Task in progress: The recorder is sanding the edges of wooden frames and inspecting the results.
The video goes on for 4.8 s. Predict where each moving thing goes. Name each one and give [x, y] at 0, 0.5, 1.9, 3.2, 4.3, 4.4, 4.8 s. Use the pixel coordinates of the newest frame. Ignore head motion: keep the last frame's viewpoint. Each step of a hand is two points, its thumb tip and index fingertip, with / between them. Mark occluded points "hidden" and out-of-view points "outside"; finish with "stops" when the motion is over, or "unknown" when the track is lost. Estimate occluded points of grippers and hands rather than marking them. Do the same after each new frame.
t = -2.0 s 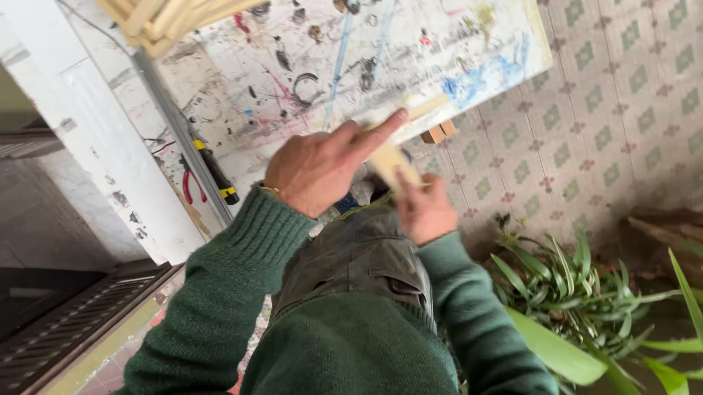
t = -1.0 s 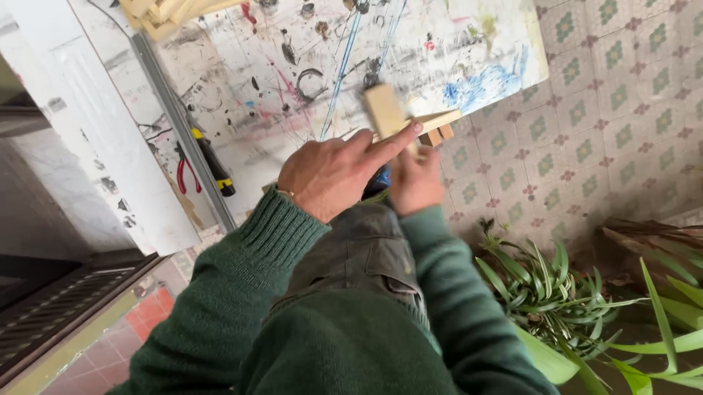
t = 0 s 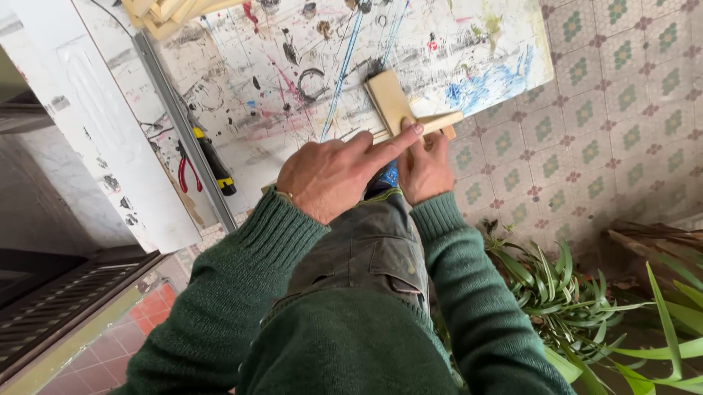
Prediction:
thin rectangular wooden frame: [384, 135] [385, 137] [373, 138] [339, 131] [319, 92] [323, 96] [380, 161]
wooden sanding block: [394, 109] [387, 113] [331, 117] [381, 139] [422, 234] [449, 241] [437, 226]
left hand: [368, 159]/[415, 129] [371, 156]/[415, 130] [352, 150]/[399, 117] [315, 101]/[362, 75] [268, 64]/[276, 43] [265, 89]/[279, 81] [321, 204]/[325, 204]
right hand: [404, 157]/[412, 127] [389, 163]/[398, 144] [333, 173]/[344, 146] [376, 185]/[385, 158] [411, 271]/[430, 246] [435, 276]/[458, 251] [451, 263]/[463, 228]

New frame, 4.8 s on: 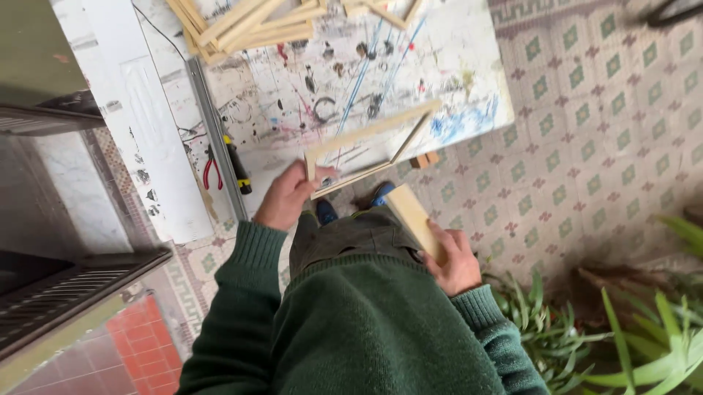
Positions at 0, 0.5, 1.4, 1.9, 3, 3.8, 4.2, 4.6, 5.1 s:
thin rectangular wooden frame: [368, 148] [368, 175] [354, 161] [358, 157] [360, 154] [359, 151] [356, 144] [353, 141] [347, 144]
wooden sanding block: [414, 219] [425, 212] [376, 162] [343, 136] [371, 164] [368, 179] [344, 194] [339, 188] [349, 181]
left hand: [316, 181]/[319, 182] [317, 192]/[320, 183] [324, 176]/[337, 150] [326, 174]/[368, 156] [329, 168]/[361, 152] [324, 168]/[358, 150] [326, 165]/[355, 147] [323, 161]/[354, 143] [317, 159]/[349, 144]
right hand: [425, 253]/[436, 221] [441, 238]/[442, 212] [378, 194]/[388, 170] [347, 171]/[354, 151] [367, 201]/[373, 179] [365, 216]/[370, 193] [344, 209]/[348, 190] [334, 208]/[340, 188] [347, 210]/[347, 186]

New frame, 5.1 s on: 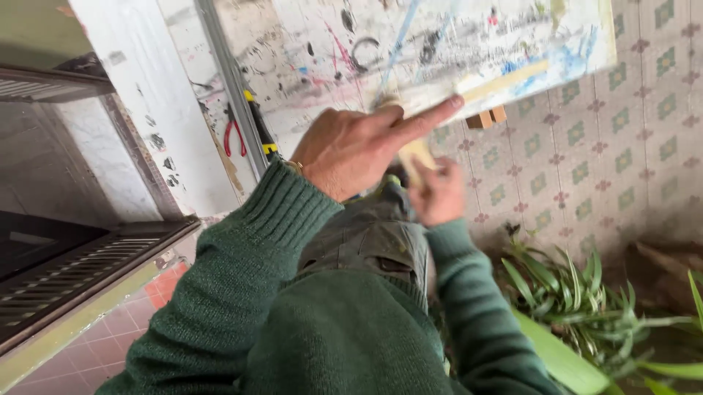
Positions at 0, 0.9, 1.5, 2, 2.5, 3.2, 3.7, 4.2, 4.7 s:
thin rectangular wooden frame: [445, 105] [446, 103] [440, 99] [437, 101] [439, 105] [445, 98] [446, 92] stops
wooden sanding block: [413, 151] [422, 137] [375, 137] [390, 97] [387, 115] [443, 95] [438, 91] [442, 81] [410, 88]
left hand: [397, 126]/[454, 105] [398, 129]/[447, 109] [400, 135]/[444, 107] [401, 132]/[441, 106] [400, 129]/[446, 102] [398, 127]/[451, 97] [400, 122]/[462, 83] stops
right hand: [408, 185]/[411, 157] [422, 169]/[427, 148] [372, 188]/[380, 161] [394, 153]/[400, 136] [406, 163]/[412, 141] [444, 144]/[454, 117] [446, 143]/[451, 111] [453, 134]/[456, 105] [426, 140]/[429, 113]

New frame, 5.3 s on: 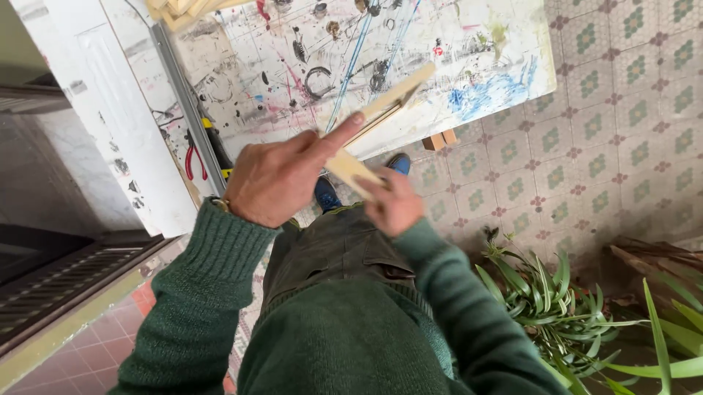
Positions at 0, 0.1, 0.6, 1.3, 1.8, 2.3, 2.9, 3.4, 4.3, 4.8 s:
thin rectangular wooden frame: [351, 124] [352, 129] [356, 123] [343, 126] [359, 140] [331, 94] [319, 90] [315, 90] stops
wooden sanding block: [354, 173] [393, 156] [394, 128] [349, 154] [340, 153] [324, 151] [362, 171] [359, 165] stops
left hand: [323, 155]/[350, 122] [319, 149]/[348, 116] [319, 151]/[356, 118] [311, 148]/[320, 98] [297, 167]/[274, 126] [282, 136]/[251, 87] [279, 128]/[247, 82] [276, 128]/[242, 81] stops
right hand: [373, 201]/[360, 179] [413, 194]/[408, 170] [405, 171]/[406, 143] [358, 189]/[353, 161] [352, 198]/[350, 171] [344, 189]/[345, 166] [381, 210]/[373, 188] [378, 202]/[369, 181] [370, 203]/[374, 181] [363, 204]/[365, 178]

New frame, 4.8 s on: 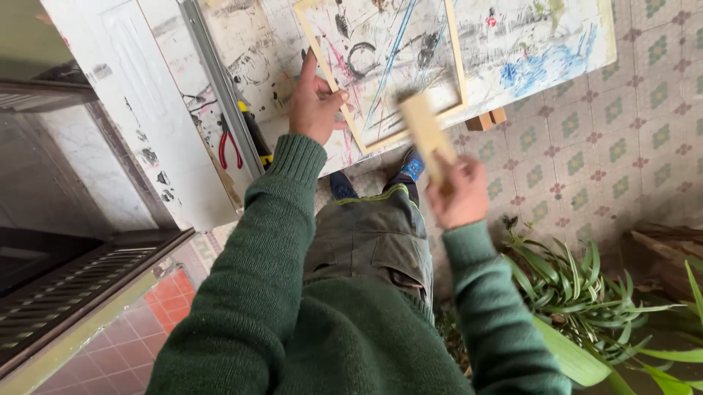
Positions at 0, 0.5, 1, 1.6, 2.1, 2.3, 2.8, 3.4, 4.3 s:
thin rectangular wooden frame: [384, 55] [384, 58] [389, 60] [410, 64] [392, 62] [393, 61] [449, 85] [470, 114] [459, 118]
wooden sanding block: [428, 135] [382, 172] [423, 109] [390, 136] [394, 138] [394, 164] [397, 128] [447, 141] [431, 189]
left hand: [342, 94]/[307, 48] [340, 94]/[305, 47] [345, 98]/[313, 45] [361, 115]/[331, 60] [351, 101]/[314, 52] [354, 102]/[319, 54] [377, 133]/[363, 95] [388, 150]/[386, 124] [384, 151]/[381, 128]
right hand: [434, 179]/[438, 150] [378, 212]/[386, 189] [409, 155]/[424, 130] [401, 179]/[408, 153] [397, 183]/[403, 158] [393, 206]/[399, 180] [407, 174]/[415, 144] [451, 187]/[451, 161] [443, 231]/[445, 206]

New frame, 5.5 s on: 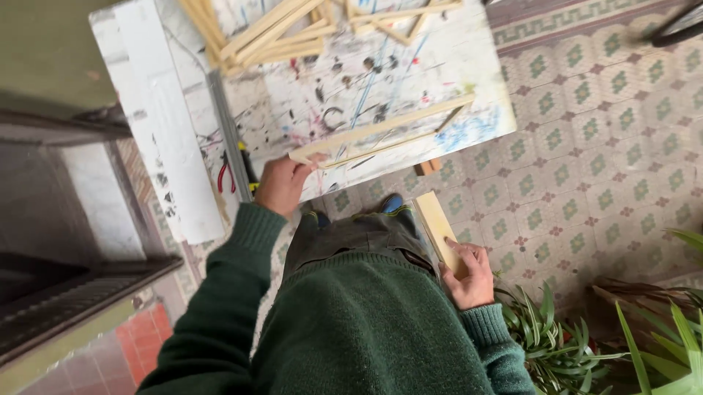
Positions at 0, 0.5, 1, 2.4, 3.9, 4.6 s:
thin rectangular wooden frame: [384, 136] [376, 143] [364, 137] [365, 141] [375, 139] [375, 139]
wooden sanding block: [439, 230] [387, 146] [389, 140] [388, 138] [386, 143] [328, 153]
left hand: [314, 163]/[318, 157] [309, 168]/[312, 161] [302, 166]/[324, 147] [302, 169]/[320, 155] [300, 169]/[304, 159] [302, 172]/[303, 165]
right hand: [442, 267]/[450, 240] [388, 184]/[393, 160] [387, 176]/[393, 153] [380, 178]/[387, 158] [380, 180]/[391, 161] [333, 192]/[333, 169]

